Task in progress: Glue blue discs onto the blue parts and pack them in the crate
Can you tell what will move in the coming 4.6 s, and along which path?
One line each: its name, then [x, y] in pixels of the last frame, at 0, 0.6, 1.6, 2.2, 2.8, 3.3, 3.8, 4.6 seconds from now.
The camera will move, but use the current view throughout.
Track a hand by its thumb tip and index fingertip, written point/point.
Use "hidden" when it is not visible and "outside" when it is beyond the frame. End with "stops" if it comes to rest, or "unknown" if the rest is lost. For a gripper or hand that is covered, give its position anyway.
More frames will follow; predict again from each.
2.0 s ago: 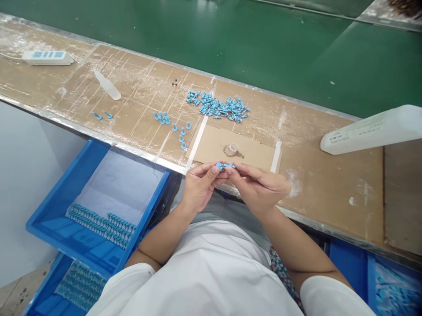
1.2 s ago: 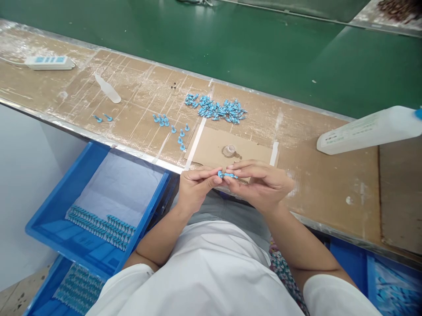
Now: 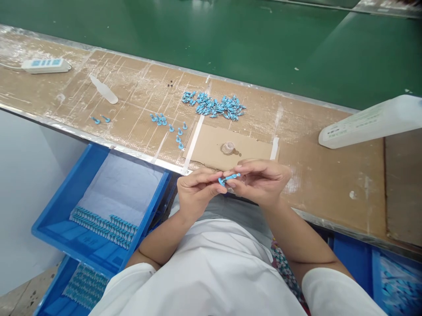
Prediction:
blue plastic part with disc: [228, 178] [227, 180] [225, 182] [223, 172] [230, 168] [258, 168] [286, 168] [309, 159]
left hand: [225, 190]/[219, 175] [228, 195]/[217, 176] [225, 195]/[216, 180] [221, 182]/[210, 169] [224, 177]/[220, 169] [251, 179]/[247, 169] [272, 183]/[274, 171] [291, 175]/[313, 165]
right hand: [227, 182]/[235, 170] [230, 181]/[230, 172] [224, 183]/[228, 166] [224, 170]/[230, 156] [228, 173]/[248, 156] [250, 172]/[270, 156] [280, 172]/[304, 153] [302, 162]/[316, 152]

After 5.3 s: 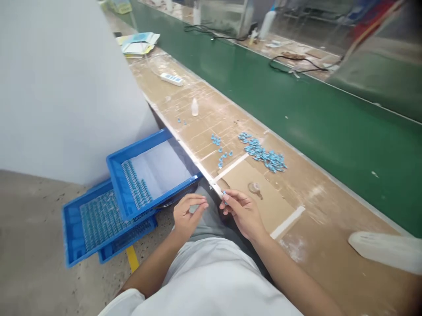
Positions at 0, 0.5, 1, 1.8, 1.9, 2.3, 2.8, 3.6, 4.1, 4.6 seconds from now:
blue plastic part with disc: [223, 196] [155, 173] [145, 176] [145, 175] [145, 175] [145, 178] [144, 180] hidden hidden hidden
left hand: [204, 207]/[204, 203] [115, 203]/[109, 203] [123, 198]/[122, 195] [123, 198]/[123, 193] [123, 198]/[123, 194] [124, 197]/[124, 194] [123, 197]/[124, 194] [123, 197]/[123, 194] [133, 180]/[125, 174] [195, 148]/[200, 135]
right hand: [224, 198]/[222, 193] [153, 174]/[156, 174] [144, 176]/[146, 174] [145, 172]/[149, 175] [145, 174]/[149, 175] [145, 177]/[148, 177] [144, 179]/[148, 178] [147, 173]/[151, 176] [202, 166]/[229, 158] [206, 153]/[236, 143]

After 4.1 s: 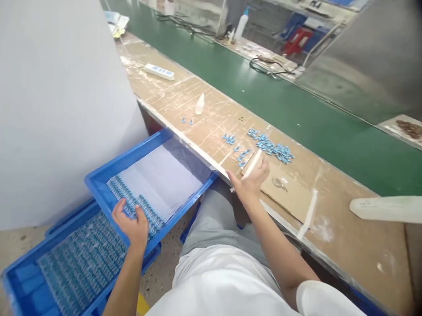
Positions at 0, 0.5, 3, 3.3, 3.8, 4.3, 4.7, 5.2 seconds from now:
handful of blue parts with discs: [236, 148] [236, 148] [224, 143] [167, 191] [159, 198] [160, 197] stops
left hand: [140, 206]/[126, 200] [213, 151]/[215, 136] [192, 253]/[186, 255] [193, 251]/[195, 251] [193, 251]/[196, 251] [193, 249]/[196, 251] stops
right hand: [229, 171]/[263, 158] [224, 155]/[254, 141] [217, 137]/[218, 142] [160, 197]/[167, 193] [162, 207]/[162, 199] [161, 201]/[159, 196] [161, 200]/[160, 201] [144, 187]/[147, 186]

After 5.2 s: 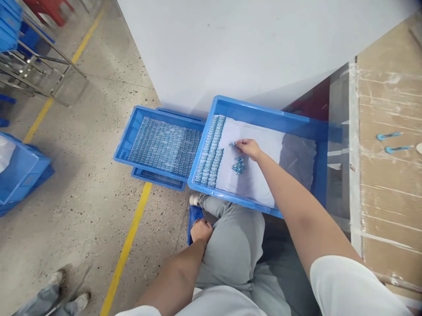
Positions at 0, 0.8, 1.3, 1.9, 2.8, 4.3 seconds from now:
blue plastic part with disc: [233, 145] [225, 146] [221, 146] hidden hidden hidden
blue plastic part with disc: hidden hidden hidden [237, 158] [230, 148] [224, 144]
right hand: [234, 144]/[234, 146] [227, 144]/[229, 145] [222, 145]/[225, 146] [237, 160]/[240, 158] [234, 147]/[236, 147] [227, 143]/[228, 143]

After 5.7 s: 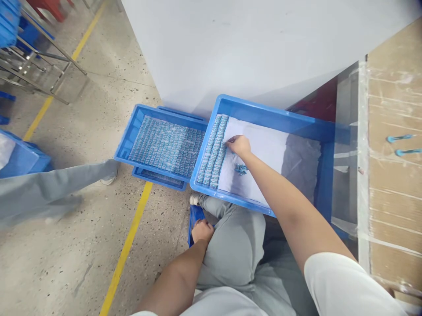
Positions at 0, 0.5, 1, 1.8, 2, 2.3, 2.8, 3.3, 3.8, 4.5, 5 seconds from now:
blue plastic part with disc: [234, 152] [234, 152] [235, 152] [234, 147] [234, 143] [230, 142] [228, 141] hidden hidden hidden hidden
blue plastic part with disc: hidden hidden hidden hidden hidden hidden hidden hidden [238, 164] [238, 146] [238, 148]
right hand: [226, 144]/[229, 143] [231, 138]/[232, 141] [235, 153]/[237, 152] [235, 150]/[237, 148] [235, 146]/[236, 144] [233, 141]/[233, 140] [229, 140]/[231, 140] [230, 137]/[233, 140] [239, 168]/[239, 165] [241, 149]/[241, 146] [238, 147]/[240, 148]

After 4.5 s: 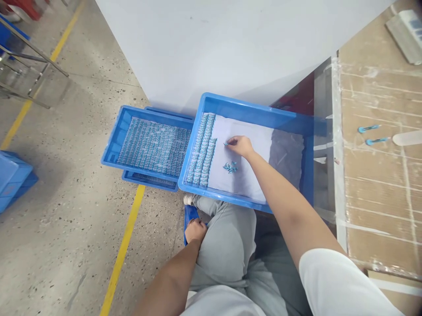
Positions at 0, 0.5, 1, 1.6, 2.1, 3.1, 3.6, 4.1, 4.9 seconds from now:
blue plastic part with disc: [226, 144] [226, 146] [224, 150] [223, 134] [218, 136] stops
blue plastic part with disc: hidden hidden hidden hidden hidden hidden [234, 162] [235, 154] [230, 160]
right hand: [229, 147]/[229, 144] [227, 145]/[228, 145] [225, 149]/[226, 151] [227, 134]/[228, 135] [222, 135]/[223, 135] [226, 132]/[228, 135] [234, 164]/[236, 162] [236, 152]/[238, 153] [232, 159]/[234, 160]

